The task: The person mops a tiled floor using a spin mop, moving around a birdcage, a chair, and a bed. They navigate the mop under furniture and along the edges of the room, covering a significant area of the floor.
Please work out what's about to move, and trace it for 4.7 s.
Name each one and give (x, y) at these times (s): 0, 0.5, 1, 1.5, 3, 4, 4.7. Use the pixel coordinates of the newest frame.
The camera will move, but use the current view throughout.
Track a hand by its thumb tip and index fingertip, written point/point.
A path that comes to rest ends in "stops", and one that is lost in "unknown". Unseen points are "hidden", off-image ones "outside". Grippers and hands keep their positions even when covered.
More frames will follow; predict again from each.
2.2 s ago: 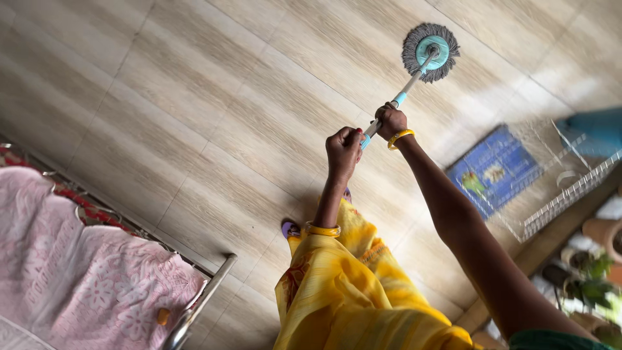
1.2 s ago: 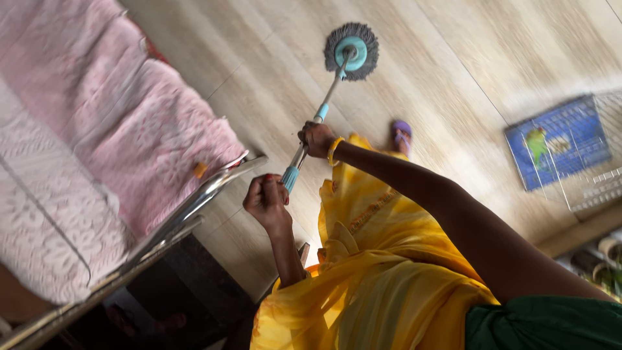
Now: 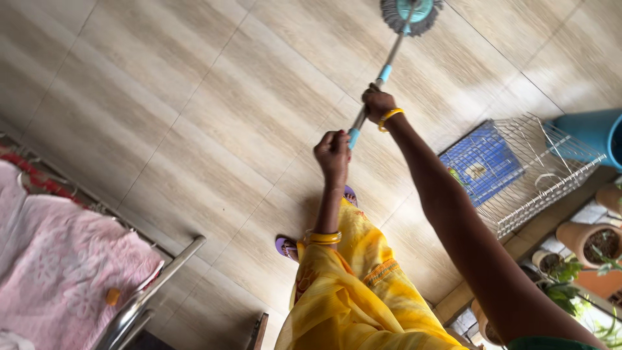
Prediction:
spin mop with grey and turquoise head: (386, 72) (424, 122) (303, 212) (239, 302) (369, 214) (382, 210) (430, 148)
left hand: (344, 132)/(347, 140) (380, 171)/(384, 177) (263, 314)/(268, 316) outside (325, 309)/(333, 313) (378, 290)/(380, 294) (474, 231)/(465, 239)
right hand: (367, 108)/(366, 102) (396, 146)/(397, 144) (293, 228)/(292, 222) (246, 310)/(246, 303) (344, 224)/(344, 219) (365, 209)/(359, 208) (407, 164)/(408, 161)

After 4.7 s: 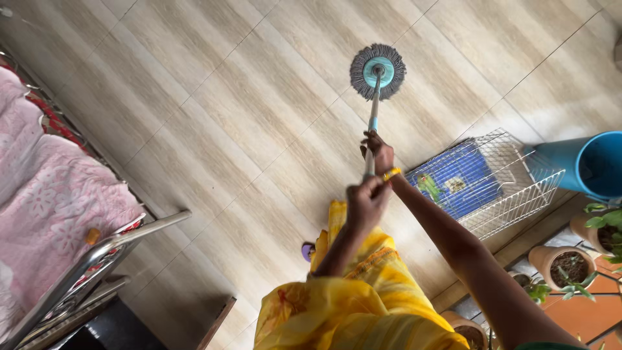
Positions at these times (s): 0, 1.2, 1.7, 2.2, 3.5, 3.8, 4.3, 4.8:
spin mop with grey and turquoise head: (373, 121) (418, 83) (398, 111) (268, 166) (344, 166) (405, 152) (394, 187) (253, 254)
left hand: (390, 182)/(383, 190) (393, 126)/(394, 135) (360, 154)/(362, 162) (258, 243)/(261, 242) (305, 225)/(308, 231) (372, 189)/(374, 196) (351, 218)/(352, 226) outside
right hand: (364, 145)/(364, 142) (400, 113)/(399, 109) (376, 138)/(377, 134) (278, 192)/(274, 189) (333, 187)/(332, 181) (385, 169)/(385, 165) (371, 196)/(371, 193) (248, 271)/(248, 263)

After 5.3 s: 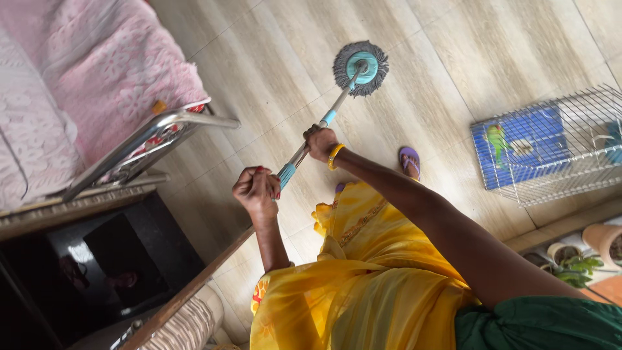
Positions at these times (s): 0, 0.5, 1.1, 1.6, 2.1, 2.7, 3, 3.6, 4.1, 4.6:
spin mop with grey and turquoise head: (330, 116) (479, 57) (553, 10) (393, 47) (302, 112) outside outside outside outside outside
left hand: (260, 166)/(268, 175) (425, 62)/(428, 72) (516, 12)/(518, 21) (362, 113)/(370, 111) (315, 181)/(323, 180) (334, 35)/(342, 41) outside outside outside outside
right hand: (308, 148)/(311, 142) (430, 90)/(432, 81) (497, 50)/(499, 46) (378, 97)/(376, 92) (317, 147)/(313, 145) (335, 40)/(329, 34) outside outside (595, 9)/outside (516, 21)/(519, 16)

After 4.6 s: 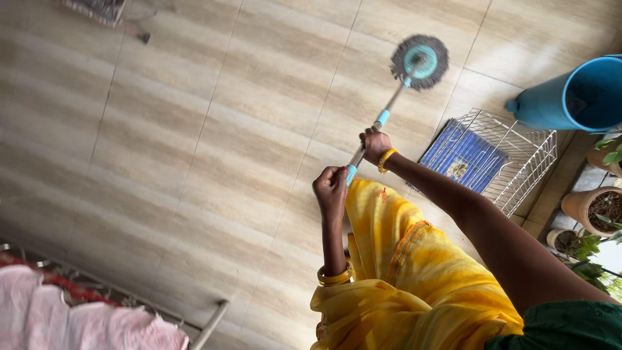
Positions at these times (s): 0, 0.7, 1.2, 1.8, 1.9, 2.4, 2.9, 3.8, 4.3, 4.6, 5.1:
spin mop with grey and turquoise head: (384, 117) (238, 289) (251, 272) (221, 148) (220, 158) (219, 140) (217, 261) (203, 322) (206, 159) (247, 93) (289, 102)
left hand: (343, 169)/(346, 175) outside outside (236, 190)/(242, 199) (234, 207)/(238, 218) (241, 188)/(247, 194) (232, 347)/outside outside (214, 227)/(221, 229) (246, 150)/(253, 157) (273, 157)/(278, 163)
right hand: (364, 146)/(363, 141) (265, 295)/(261, 295) (274, 277)/(266, 273) (250, 163)/(245, 157) (248, 175)/(246, 170) (247, 164)/(240, 156) (251, 270)/(247, 268) (244, 324)/(240, 323) (233, 182)/(227, 179) (269, 118)/(261, 115) (301, 129)/(297, 123)

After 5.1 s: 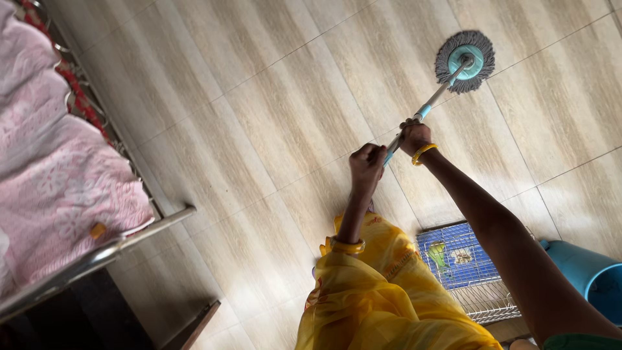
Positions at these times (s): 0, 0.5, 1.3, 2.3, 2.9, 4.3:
spin mop with grey and turquoise head: (425, 110) (298, 202) (231, 276) (358, 167) (271, 296) (467, 168)
left hand: (384, 148)/(384, 156) (250, 293)/(258, 295) outside (325, 237)/(332, 239) outside (414, 217)/(418, 223)
right hand: (400, 134)/(400, 127) (293, 227)/(293, 224) (241, 293)/(238, 289) (348, 191)/(347, 188) (262, 302)/(262, 299) (423, 187)/(425, 180)

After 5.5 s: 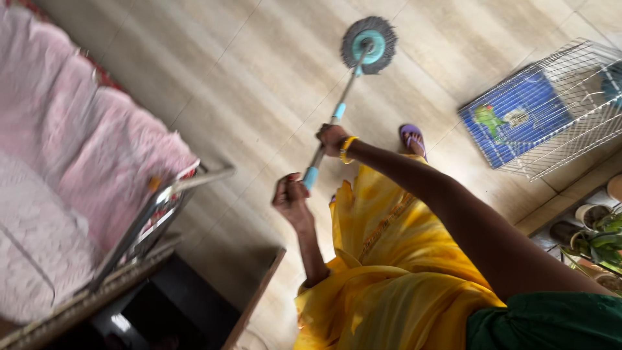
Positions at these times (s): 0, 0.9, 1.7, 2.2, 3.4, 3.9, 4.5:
spin mop with grey and turquoise head: (340, 110) (333, 136) (430, 123) (419, 174) (373, 110) (331, 70) (311, 50)
left hand: (293, 180)/(297, 176) (288, 202)/(293, 201) (384, 153)/(389, 160) (366, 185)/(370, 196) (308, 112)/(316, 118) (286, 113)/(292, 111) (255, 66)/(264, 71)
right hand: (323, 148)/(323, 141) (322, 162)/(321, 157) (397, 140)/(399, 136) (379, 170)/(382, 166) (340, 121)/(344, 120) (324, 102)/(325, 98) (300, 75)/(306, 75)

